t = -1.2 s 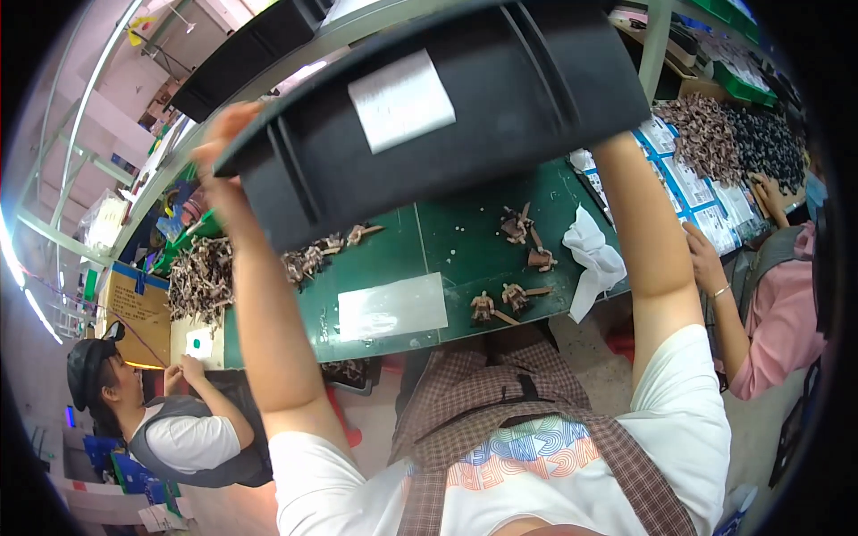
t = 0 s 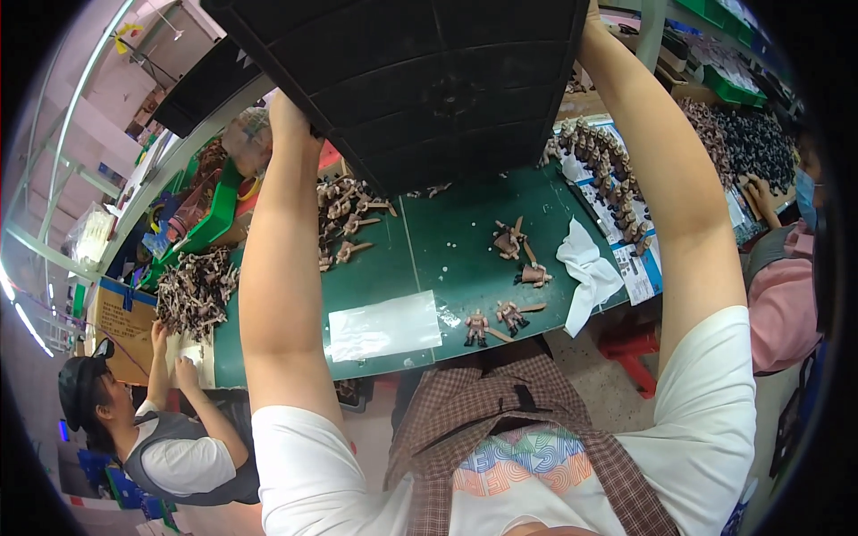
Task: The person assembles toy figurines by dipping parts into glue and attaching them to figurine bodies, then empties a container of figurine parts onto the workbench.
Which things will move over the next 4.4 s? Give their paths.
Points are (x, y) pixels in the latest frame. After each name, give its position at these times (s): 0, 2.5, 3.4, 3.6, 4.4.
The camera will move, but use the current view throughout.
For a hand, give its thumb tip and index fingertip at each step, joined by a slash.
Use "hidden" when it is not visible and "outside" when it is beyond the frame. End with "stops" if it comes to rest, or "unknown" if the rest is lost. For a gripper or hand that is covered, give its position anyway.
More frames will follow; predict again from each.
black plastic bin: (422, 80) (416, 192) (317, 143) (325, 116) (361, 89)
left hand: (295, 66)/(311, 65) (224, 154)/(256, 135) (219, 191)/(243, 173) (237, 150)/(259, 136) (410, 193)/(404, 163)
right hand: outside (560, 43)/(536, 69) (503, 141)/(501, 134) (496, 163)/(496, 160) (515, 112)/(534, 109)

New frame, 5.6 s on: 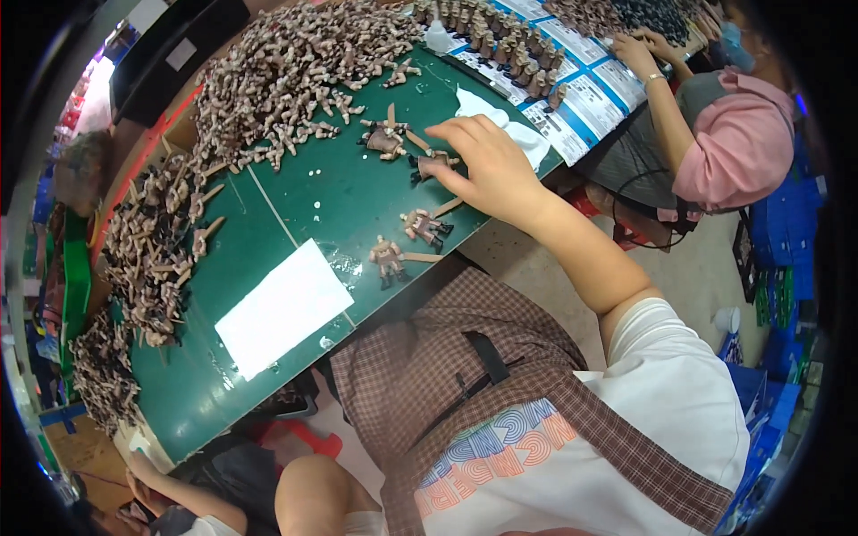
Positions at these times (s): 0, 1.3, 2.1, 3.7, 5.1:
crumpled white cloth: (509, 130) (509, 130) outside (444, 38) hidden
brown toy figurine with sword: (432, 165) (457, 199) stops
brown toy figurine with sword: (385, 138) (385, 138) (385, 138) (466, 141) (485, 166)
brown toy figurine: (399, 72) (399, 72) (399, 72) (399, 72) (339, 133)
right hand: (441, 168)/(438, 136) (449, 195)/(437, 179) outside (472, 148)/(448, 135) (339, 140)/(310, 136)

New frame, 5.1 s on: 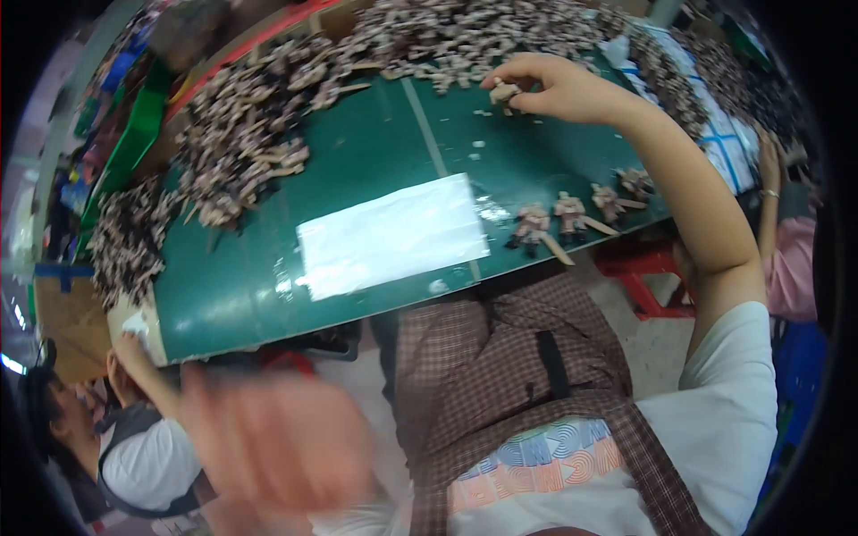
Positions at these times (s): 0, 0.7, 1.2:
brown toy figurine: (505, 94) (579, 121) (604, 139)
brown toy figurine with sword: hidden (411, 139) (536, 141)
left hand: (279, 455)/(240, 408) (406, 152)/(404, 140) (547, 159)/(535, 125)
right hand: (515, 99)/(485, 82) (603, 136)/(576, 102) (628, 151)/(600, 121)

